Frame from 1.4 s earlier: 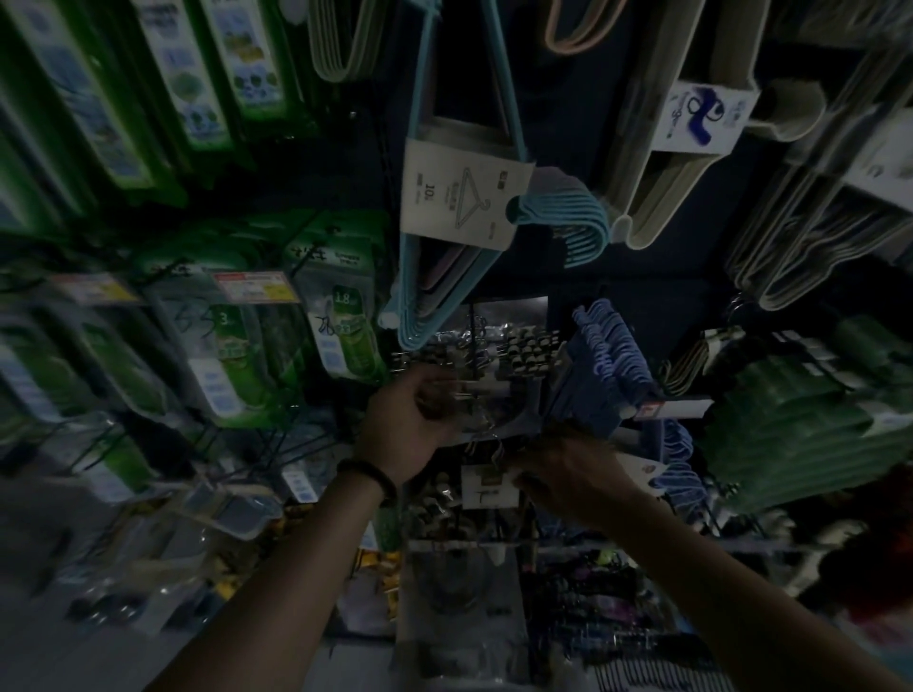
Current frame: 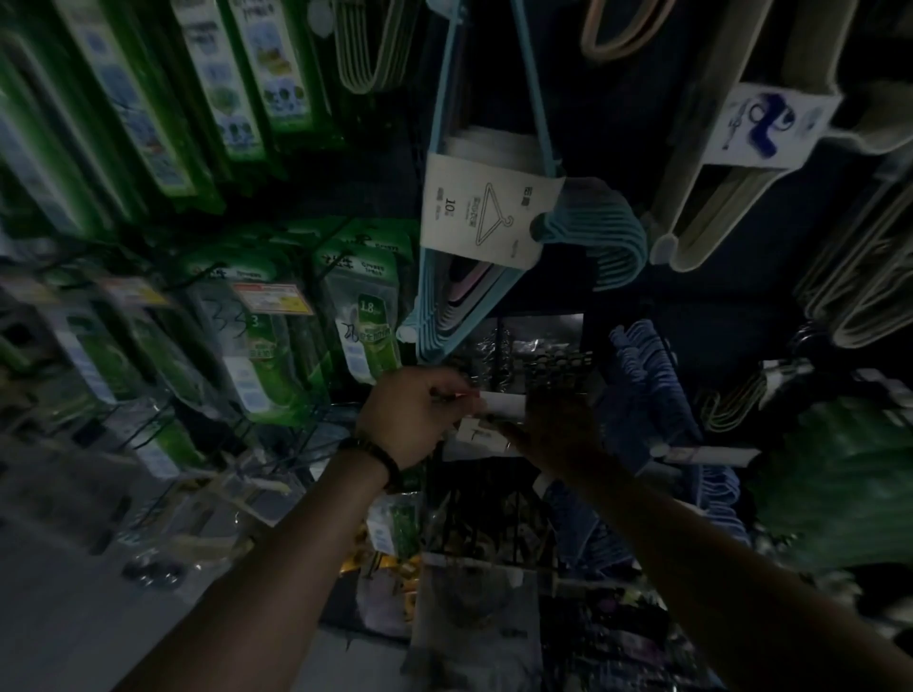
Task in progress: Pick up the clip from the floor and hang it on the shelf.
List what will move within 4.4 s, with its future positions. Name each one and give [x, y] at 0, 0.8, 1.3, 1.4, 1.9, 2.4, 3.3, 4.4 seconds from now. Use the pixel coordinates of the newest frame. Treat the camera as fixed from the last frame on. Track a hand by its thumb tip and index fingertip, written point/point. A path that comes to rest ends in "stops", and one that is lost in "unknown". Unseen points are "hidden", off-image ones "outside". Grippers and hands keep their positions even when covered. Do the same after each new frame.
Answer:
metal clip hanger with card label: [485, 435] outside outside outside outside outside outside [492, 477]
left hand: [480, 400]/[476, 399] outside outside outside outside outside outside [476, 412]/[472, 401]
right hand: [495, 436]/[533, 418] outside outside outside outside outside outside/[381, 686] [527, 491]/[518, 474]

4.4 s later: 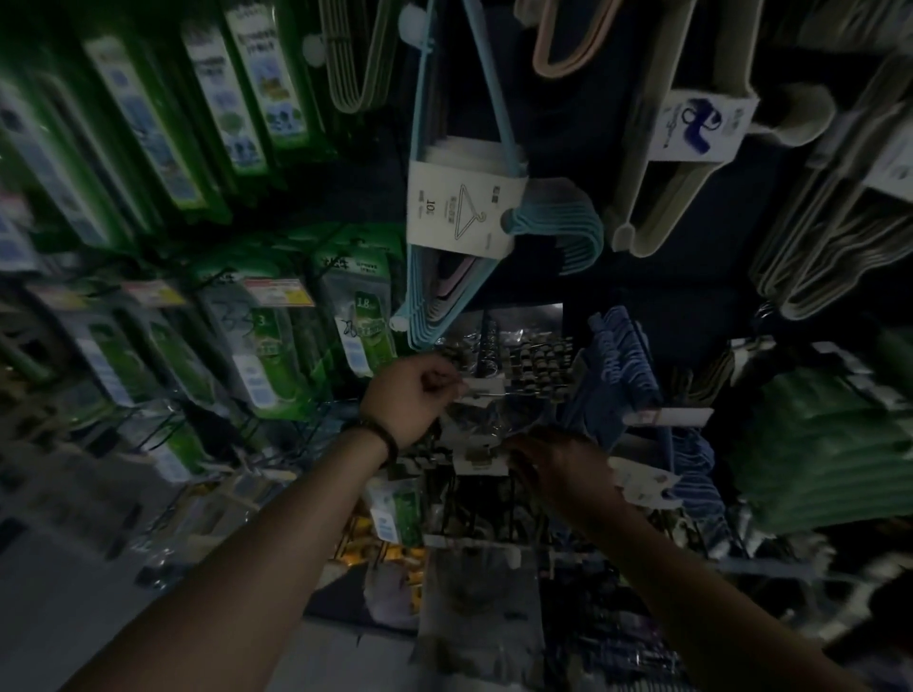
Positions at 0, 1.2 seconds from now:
metal clip hanger with card label: [482, 452] [488, 402]
right hand: [512, 461]/[504, 447] [511, 417]/[514, 390]

